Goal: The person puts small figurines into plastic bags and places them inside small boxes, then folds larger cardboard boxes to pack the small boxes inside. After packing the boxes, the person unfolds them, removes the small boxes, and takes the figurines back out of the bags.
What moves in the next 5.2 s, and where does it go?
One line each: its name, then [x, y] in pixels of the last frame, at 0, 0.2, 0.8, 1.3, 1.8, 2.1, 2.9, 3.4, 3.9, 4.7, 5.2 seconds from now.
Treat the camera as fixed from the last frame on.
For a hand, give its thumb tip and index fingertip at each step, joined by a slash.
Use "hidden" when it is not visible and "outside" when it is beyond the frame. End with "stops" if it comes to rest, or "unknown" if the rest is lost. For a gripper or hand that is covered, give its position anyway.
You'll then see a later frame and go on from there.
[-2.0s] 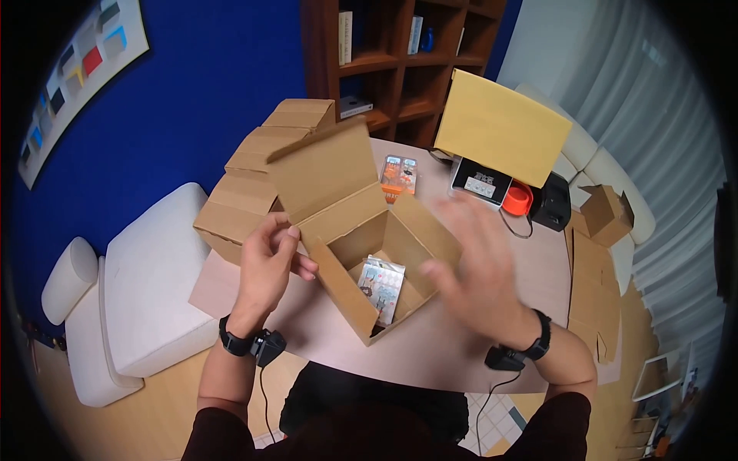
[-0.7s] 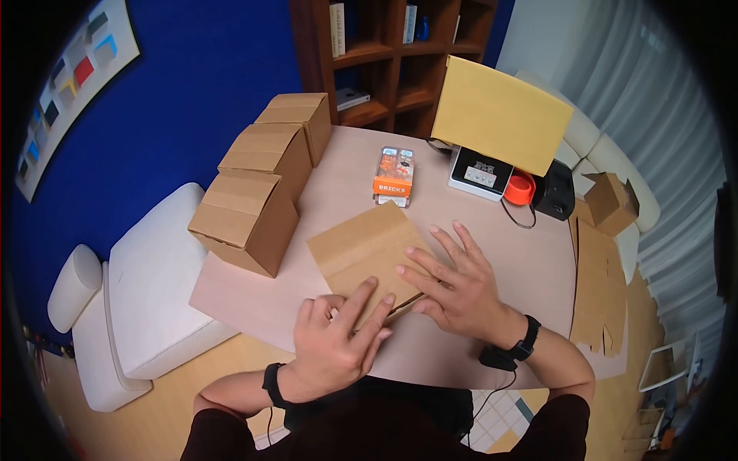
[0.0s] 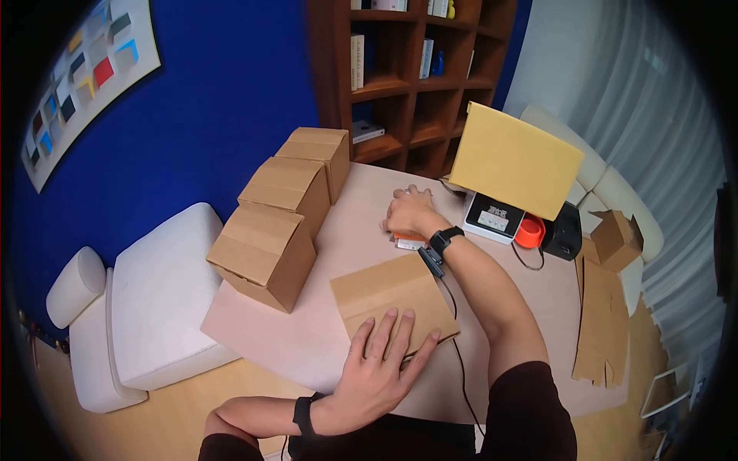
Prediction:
brown cardboard box: [392, 305] [379, 273] [372, 179] [388, 175] [366, 172] stops
brown cardboard box: [603, 320] [603, 320] [603, 320] [597, 325] [598, 326] [599, 325] [646, 243] [557, 159] [527, 184] [519, 172] [590, 177]
clear and orange figurine box: [407, 234] [429, 240] [493, 281] [502, 299] stops
clear and orange figurine box: [408, 244] [432, 256] [480, 302] [486, 313] stops
left hand: [407, 364]/[433, 332] [392, 325]/[424, 294] [381, 191]/[395, 169] [397, 204]/[421, 174] [501, 248]/[525, 230] [513, 283]/[540, 265] [505, 285]/[523, 235] [460, 294]/[403, 141] [503, 323]/[513, 261] [480, 290]/[492, 262] [467, 250]/[504, 197]
right hand: [386, 228]/[394, 219] [404, 240]/[410, 233] [487, 299]/[483, 279] [605, 343]/[627, 336] [604, 357]/[624, 354] [610, 365]/[623, 358] [695, 297]/[692, 294] [602, 229]/[595, 220] [590, 233]/[593, 207] [538, 259]/[555, 191] [595, 248]/[587, 224]

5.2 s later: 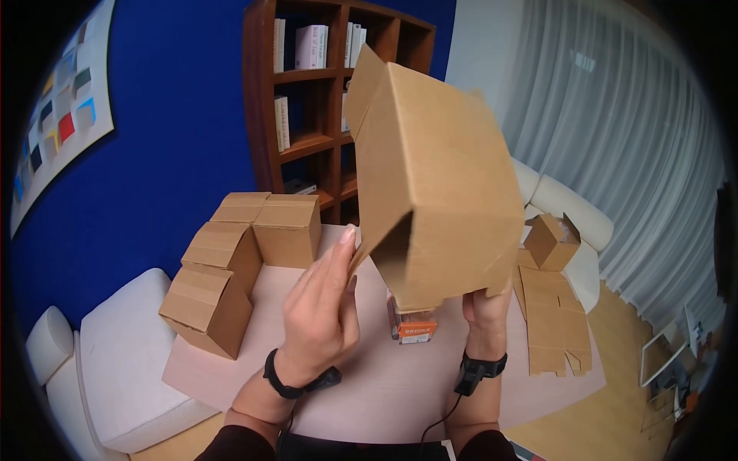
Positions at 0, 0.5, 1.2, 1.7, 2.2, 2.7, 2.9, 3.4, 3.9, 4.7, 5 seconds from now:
brown cardboard box: [432, 190] [433, 195] [416, 184] [415, 186] [446, 191] [421, 198] [407, 199] [404, 217] [386, 237] [330, 320] [332, 324]
clear and orange figurine box: [414, 322] [414, 322] [414, 322] [414, 322] [414, 322] [414, 322] [414, 322] [414, 322] [414, 322] [414, 322] [405, 309]
left hand: [339, 278]/[345, 228] [348, 284]/[406, 264] [364, 304]/[382, 253] [373, 296]/[370, 270] [377, 325]/[407, 278] [401, 324]/[388, 283] [389, 309]/[354, 287] [374, 293]/[337, 258] [256, 295]/[336, 242] [288, 319]/[287, 280] [309, 354]/[301, 288]
right hand: [491, 253]/[482, 233] [480, 258]/[469, 240] [492, 291]/[482, 219] [467, 279]/[488, 220] [471, 257]/[503, 223] [490, 266]/[490, 224] [469, 298]/[482, 231] [428, 278]/[480, 254] [497, 330]/[519, 265] [343, 385]/[327, 365] [397, 309]/[408, 277]

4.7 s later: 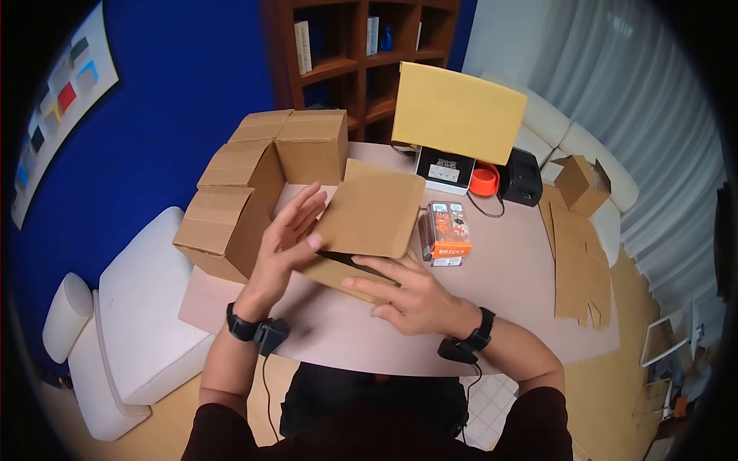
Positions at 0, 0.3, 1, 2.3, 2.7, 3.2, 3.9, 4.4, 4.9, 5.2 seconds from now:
brown cardboard box: [363, 230] [366, 235] [355, 234] [374, 246] [371, 235] [366, 242] [334, 225] [300, 200] [297, 190] [300, 184]
clear and orange figurine box: [449, 229] [440, 226] [450, 194] [385, 280] hidden hidden hidden hidden hidden hidden
left hand: [316, 229]/[315, 187] [338, 270]/[332, 194] [299, 214]/[306, 209] [363, 259]/[339, 211] [385, 279]/[372, 237] [361, 288]/[376, 255] [339, 249]/[348, 210] [305, 215]/[321, 184] [293, 205]/[314, 179] [287, 201]/[314, 172]
right hand: [374, 306]/[358, 282] [433, 225]/[446, 191] [463, 202]/[467, 167] [402, 238]/[402, 214] [409, 246]/[410, 227] [417, 251]/[417, 212] [375, 266]/[373, 222] [416, 258]/[408, 227] [551, 242]/[560, 225] [592, 284]/[610, 279]

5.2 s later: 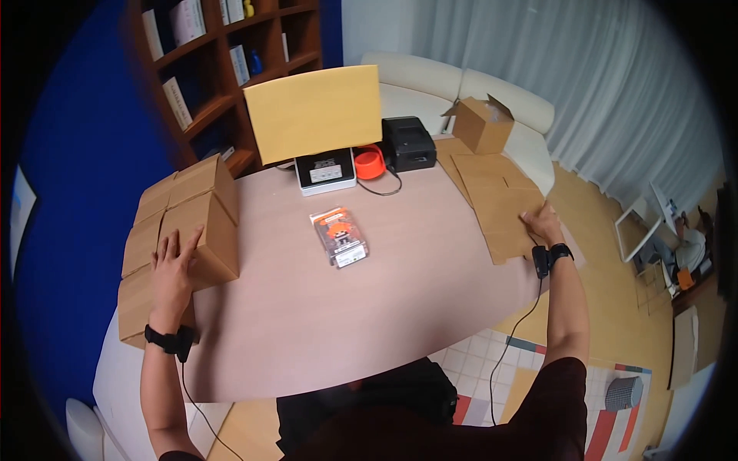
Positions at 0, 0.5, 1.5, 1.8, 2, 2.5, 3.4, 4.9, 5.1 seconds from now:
brown cardboard box: [505, 205] [504, 199] [413, 86] [153, 127] [141, 146] [156, 133] [187, 106] [172, 99] [179, 106]
left hand: [188, 262]/[198, 228] [271, 269]/[270, 227] [260, 223]/[227, 170] [170, 202]/[146, 170] [178, 200]/[161, 166] [217, 218]/[165, 173] [288, 231]/[222, 176] [227, 226]/[217, 163] [232, 229]/[216, 158]
right hand: [527, 215]/[545, 202] [528, 237]/[541, 227] [521, 112]/[525, 96] [369, 125]/[376, 100] [332, 129]/[354, 96] [344, 151]/[350, 105] [342, 146]/[328, 143] [323, 169]/[312, 160] [333, 164]/[323, 136]

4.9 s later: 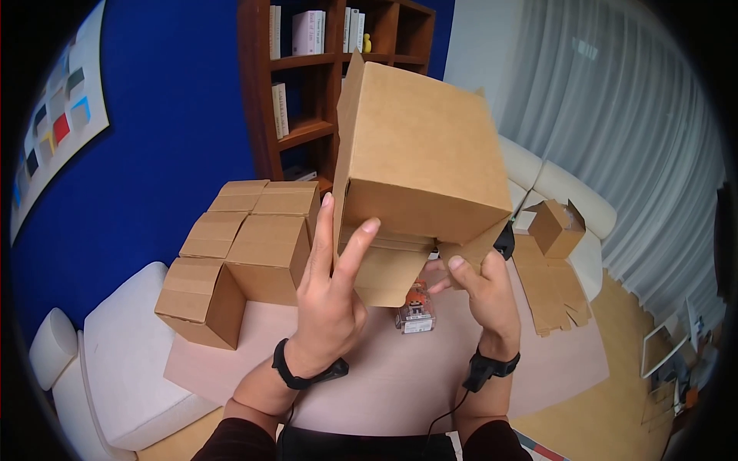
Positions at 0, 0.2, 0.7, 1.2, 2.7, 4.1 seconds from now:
brown cardboard box: [421, 179] [419, 187] [425, 172] [456, 175] [418, 196] [399, 272]
left hand: [345, 275]/[373, 222] [349, 280]/[370, 216] [373, 291]/[333, 244] [410, 311]/[387, 287] [392, 305]/[379, 268] [322, 298]/[358, 280]
right hand: [450, 256]/[437, 242] [459, 255]/[454, 224] [520, 249]/[495, 207] [495, 251]/[514, 209] [480, 256]/[491, 215] [536, 367]/[546, 325]

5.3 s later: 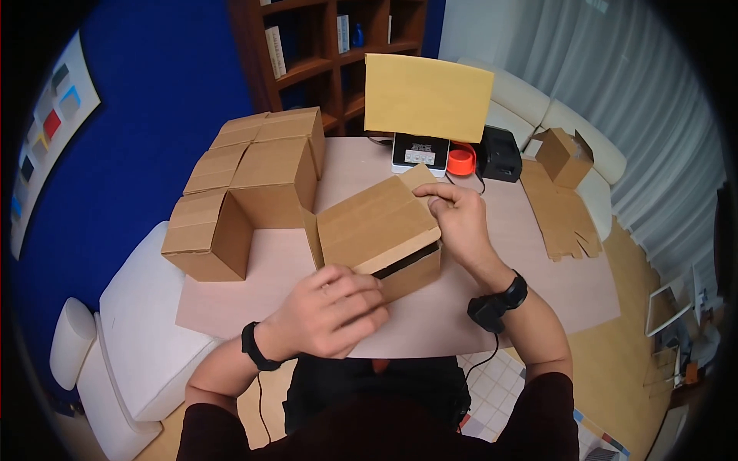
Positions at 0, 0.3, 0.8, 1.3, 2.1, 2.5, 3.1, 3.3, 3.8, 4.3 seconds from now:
brown cardboard box: [378, 240] [388, 241] [354, 263] [347, 265] [349, 259] [356, 258] [383, 251] [380, 249] [381, 246] [385, 201]
clear and orange figurine box: [421, 199] [421, 199] [421, 199] [411, 208] [404, 211] [370, 256] [370, 256] [370, 256] hidden hidden
left hand: [365, 310]/[381, 308] [358, 268]/[364, 234] [306, 234]/[297, 193] [283, 256]/[275, 226] [306, 243]/[307, 215] [291, 247]/[300, 215] [345, 258]/[335, 203] [334, 232]/[300, 157] [371, 289]/[365, 241] [369, 208]/[380, 190]
right hand: [433, 199]/[419, 193] [433, 208]/[412, 204] [419, 223]/[404, 195] [418, 250]/[396, 200] [412, 277]/[402, 175] [385, 260]/[389, 202] [438, 223]/[425, 202] [422, 236]/[416, 207] [410, 235]/[416, 192] [424, 193]/[412, 175]

